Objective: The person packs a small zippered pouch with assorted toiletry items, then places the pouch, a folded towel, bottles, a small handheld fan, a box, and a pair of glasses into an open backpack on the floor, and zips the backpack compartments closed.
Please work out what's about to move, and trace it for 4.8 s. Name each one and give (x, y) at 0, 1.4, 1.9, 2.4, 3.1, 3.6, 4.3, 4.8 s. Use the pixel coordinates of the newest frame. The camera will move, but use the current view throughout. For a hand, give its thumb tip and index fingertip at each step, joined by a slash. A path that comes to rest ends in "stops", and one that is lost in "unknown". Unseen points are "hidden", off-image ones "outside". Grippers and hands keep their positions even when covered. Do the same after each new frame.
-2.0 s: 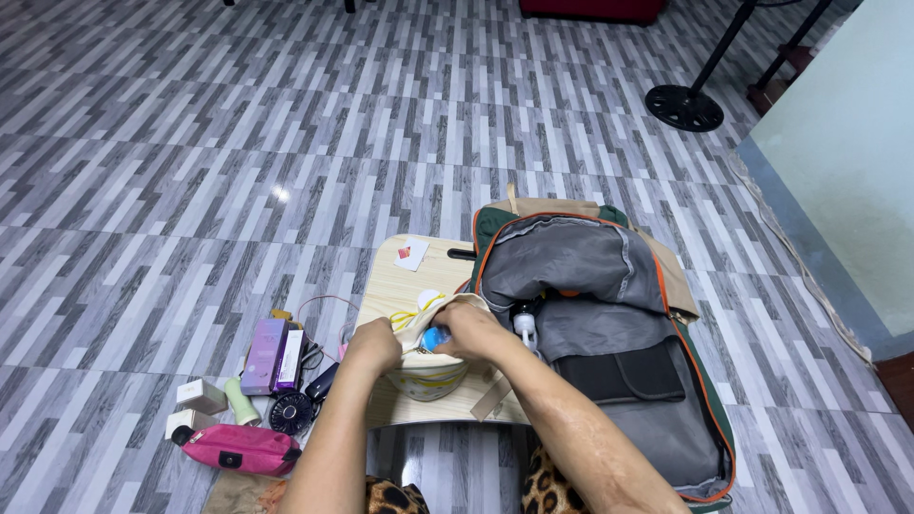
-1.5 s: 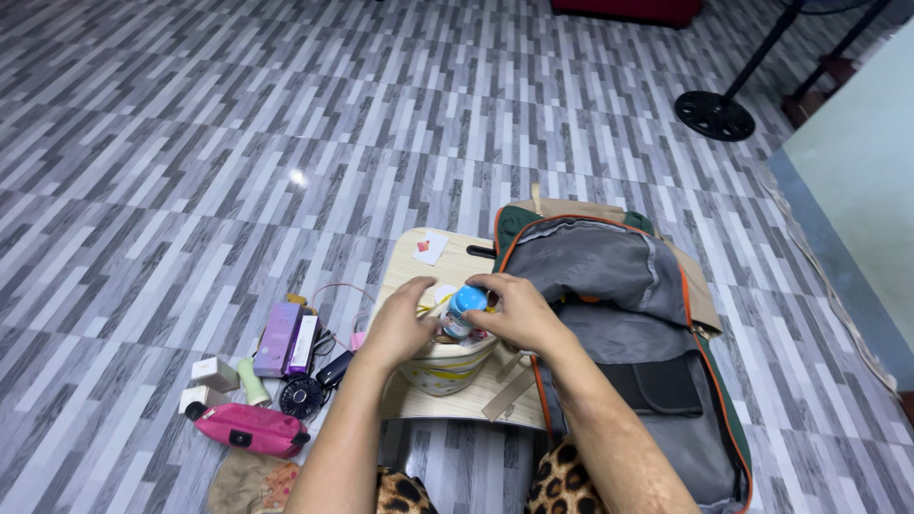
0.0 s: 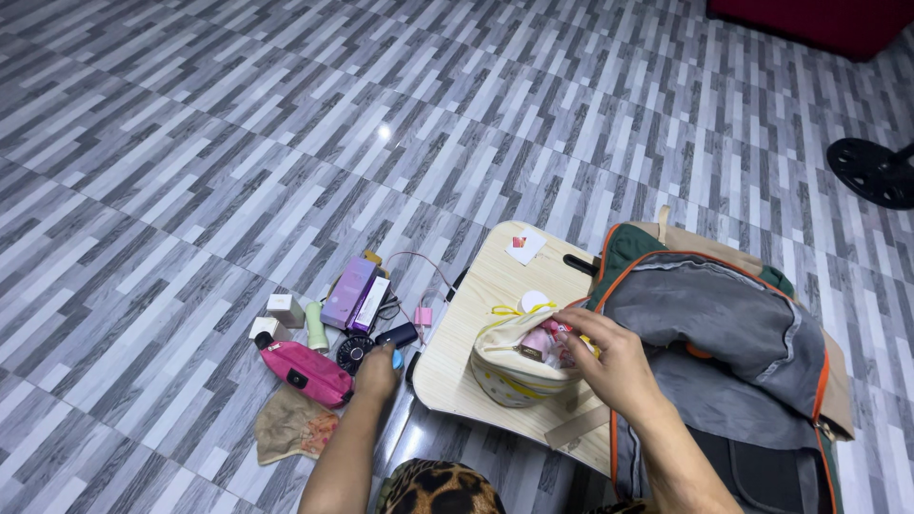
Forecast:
white and yellow patterned zip pouch: (523, 360) (521, 372) (517, 371) (513, 371) (513, 364) (517, 364) (538, 377) (620, 372)
small bottle with blue cap: (394, 361) (381, 374) stops
left hand: (398, 371)/(392, 347) (499, 354)/(480, 327) (486, 358)/(474, 344) (479, 362)/(465, 352) (475, 363)/(459, 356) (470, 362)/(455, 357) (532, 342)/(524, 330) (740, 357)/(745, 350)
right hand: (572, 339)/(562, 313) (520, 365)/(526, 357) (524, 357)/(538, 362) (543, 352)/(554, 353) (565, 333)/(570, 334) (594, 327)/(602, 330) (534, 426)/(558, 314) (666, 397)/(663, 384)

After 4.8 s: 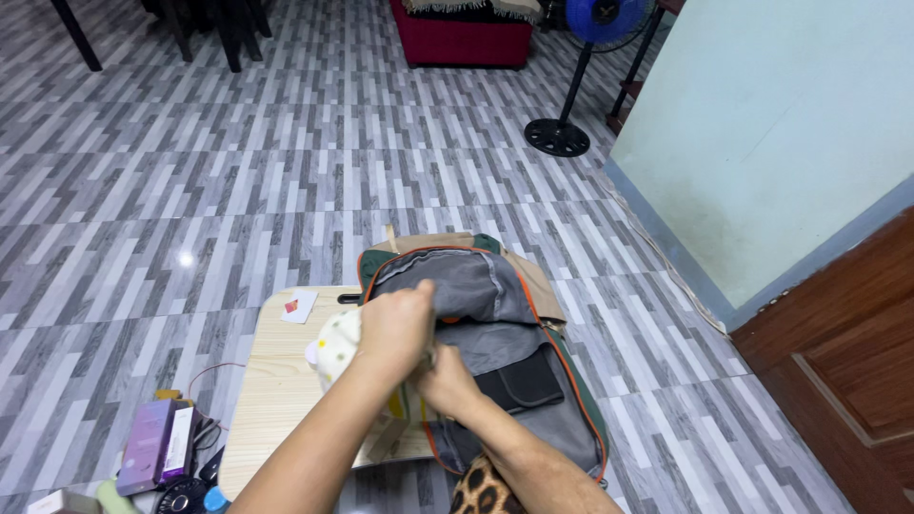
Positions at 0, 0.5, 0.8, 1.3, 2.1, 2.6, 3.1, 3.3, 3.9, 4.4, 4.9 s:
white and yellow patterned zip pouch: (357, 364) (562, 345) (581, 361) (508, 376) (494, 314) (483, 305) hidden hidden hidden hidden hidden
green backpack with orange trim: (486, 357) (474, 363) (465, 363) (461, 348) (476, 353) (480, 342) (478, 325) (477, 326) (481, 337) (479, 341) (481, 344)
left hand: (421, 305)/(422, 299) (485, 287)/(479, 263) (463, 321)/(462, 268) (480, 254)/(478, 253) (481, 275)/(486, 267) (495, 270)/(502, 261) (499, 264)/(499, 262) (493, 267)/(495, 267) (488, 262)/(489, 261) (491, 269)/(488, 262) (496, 299)/(487, 263)
right hand: (407, 362)/(408, 354) (587, 347)/(572, 345) (607, 360)/(593, 358) (546, 363)/(526, 362) (515, 303)/(494, 299) (507, 284)/(488, 286) (488, 267)/(478, 265) (490, 265)/(479, 264) (458, 310)/(462, 301) (450, 324)/(457, 314) (475, 355)/(481, 334)

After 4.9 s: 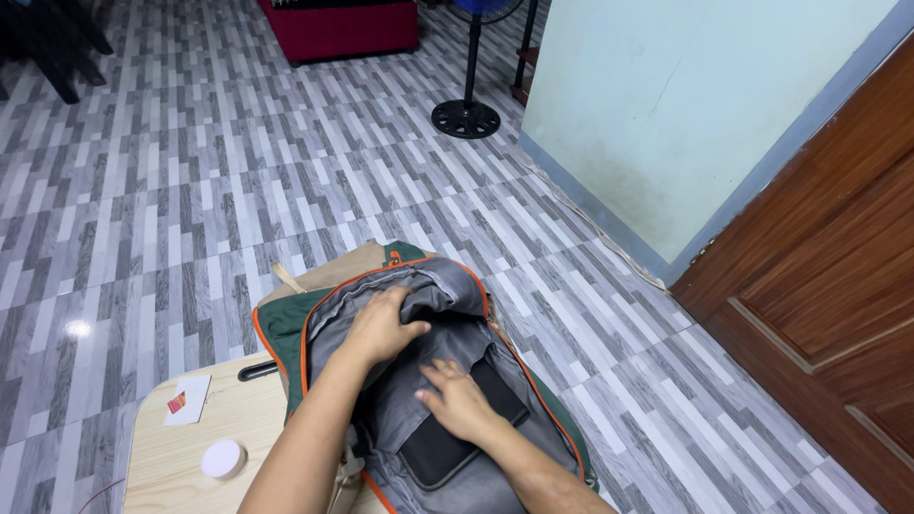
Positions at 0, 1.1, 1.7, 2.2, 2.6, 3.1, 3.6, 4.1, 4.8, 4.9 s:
green backpack with orange trim: (421, 383) (420, 396) (408, 402) (389, 402) stops
left hand: (427, 329)/(409, 287) (355, 332)/(356, 316) (336, 395)/(320, 349) (196, 512)/(169, 475) outside outside outside outside outside outside
right hand: (418, 395)/(421, 366) (493, 380)/(505, 344) (426, 373)/(428, 335) (301, 437)/(287, 400) (212, 509)/(187, 476) outside/(167, 510) outside/(180, 495) outside/(189, 488) outside/(191, 488) outside/(175, 494)

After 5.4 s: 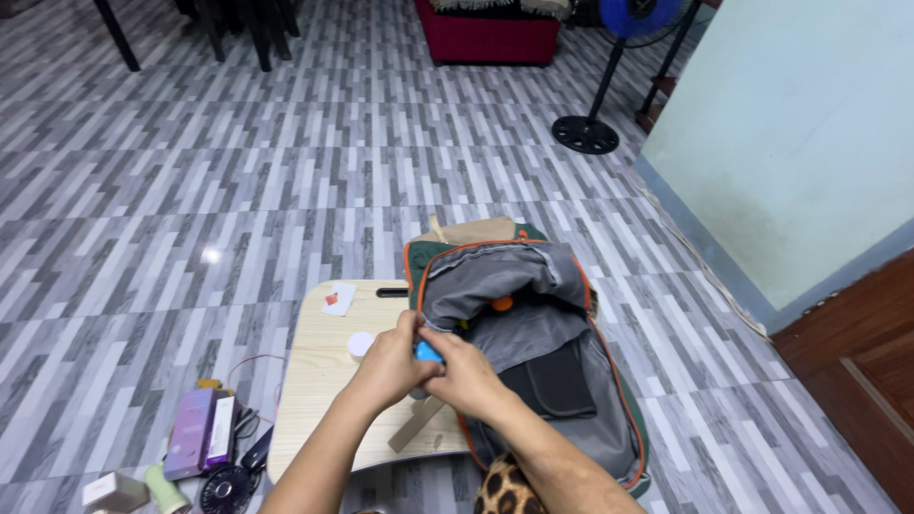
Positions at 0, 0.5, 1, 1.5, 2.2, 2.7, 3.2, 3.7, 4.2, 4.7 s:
small bottle with blue cap: (426, 360) (526, 358) (492, 316) (462, 307) hidden hidden hidden hidden hidden hidden
green backpack with orange trim: (521, 354) (519, 355) (527, 348) (525, 348) (522, 347) (520, 349) (519, 347) (505, 335) stops
left hand: (437, 368)/(419, 323) (467, 323)/(452, 283) (445, 294)/(444, 274) (439, 293)/(441, 275) (438, 293)/(441, 275) (435, 294)/(439, 278) (430, 297)/(422, 275) (308, 318)/(302, 306) (211, 437)/(210, 426) (255, 443)/(250, 426)
right hand: (423, 380)/(419, 323) (523, 364)/(538, 343) (492, 332)/(506, 310) (465, 314)/(471, 294) (463, 316)/(464, 309) (461, 329)/(459, 306) (439, 330)/(435, 321) (364, 346)/(356, 339) (311, 372)/(302, 370) (308, 373)/(299, 370)

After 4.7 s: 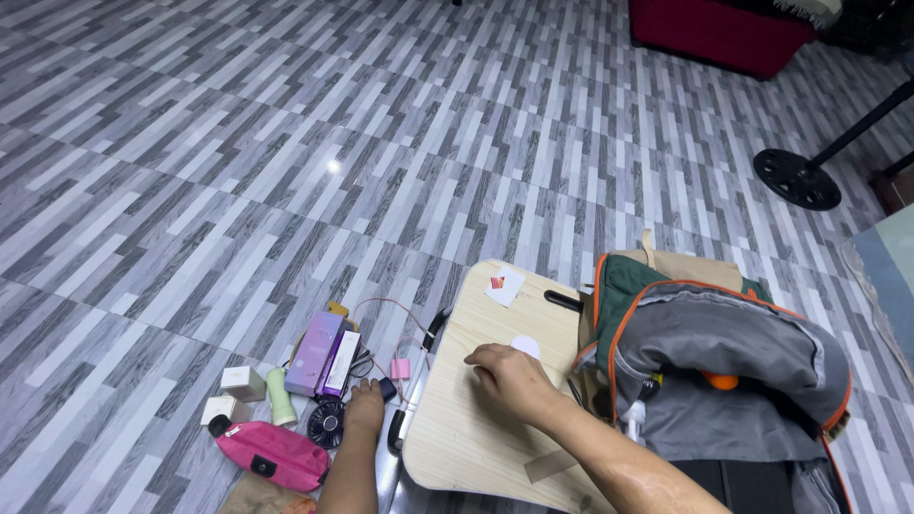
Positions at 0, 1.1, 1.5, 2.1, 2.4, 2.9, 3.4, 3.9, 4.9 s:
navy handheld fan: (346, 411) (354, 411) (337, 390) (297, 436) (310, 456) (551, 459) (629, 393) (677, 391) (676, 376)
left hand: (375, 390)/(374, 371) (373, 412)/(356, 379) (353, 385)/(349, 346) (315, 410)/(316, 372) (332, 415)/(339, 354) (509, 415)/(546, 389) (575, 419)/(556, 347) (575, 428)/(564, 412) (572, 415)/(560, 406)
right hand: (481, 372)/(471, 363) (490, 363)/(480, 355) (507, 370)/(498, 356) (498, 397)/(487, 381) (475, 406)/(471, 374) (529, 410)/(525, 400) (604, 380)/(588, 376) (616, 376)/(621, 358) (633, 375)/(628, 355)

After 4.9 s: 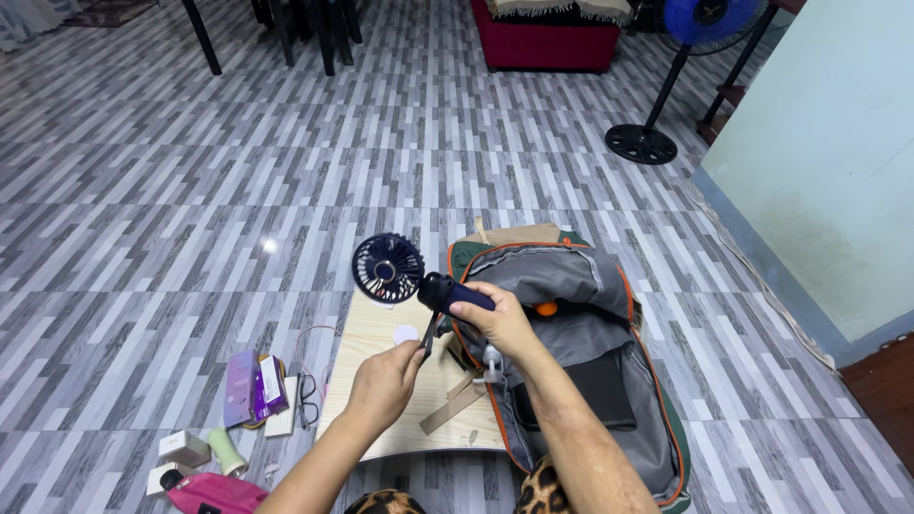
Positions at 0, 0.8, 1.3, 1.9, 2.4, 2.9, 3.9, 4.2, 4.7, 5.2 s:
green backpack with orange trim: (564, 360) (564, 360) (564, 360) (564, 360) (564, 360) (564, 360) (560, 351) (568, 344) (557, 356) (549, 348)
navy handheld fan: (423, 284) (406, 382) (402, 284) (414, 274) (464, 323) (534, 359) (637, 345) (717, 316) (636, 354) (596, 377)
left hand: (423, 354)/(418, 352) (398, 327)/(402, 326) (407, 321)/(411, 321) (422, 305)/(420, 290) (451, 348)/(445, 315) (522, 377)/(529, 330) (498, 283)/(483, 267) (550, 347)/(553, 336) (557, 425)/(574, 426) (493, 336)/(486, 305)
right hand: (454, 308)/(453, 296) (450, 382)/(434, 359) (430, 311)/(429, 304) (427, 320)/(430, 296) (488, 330)/(495, 298) (536, 386)/(532, 342) (629, 339)/(627, 329) (711, 307)/(710, 298) (626, 340)/(626, 335) (591, 361)/(590, 367)

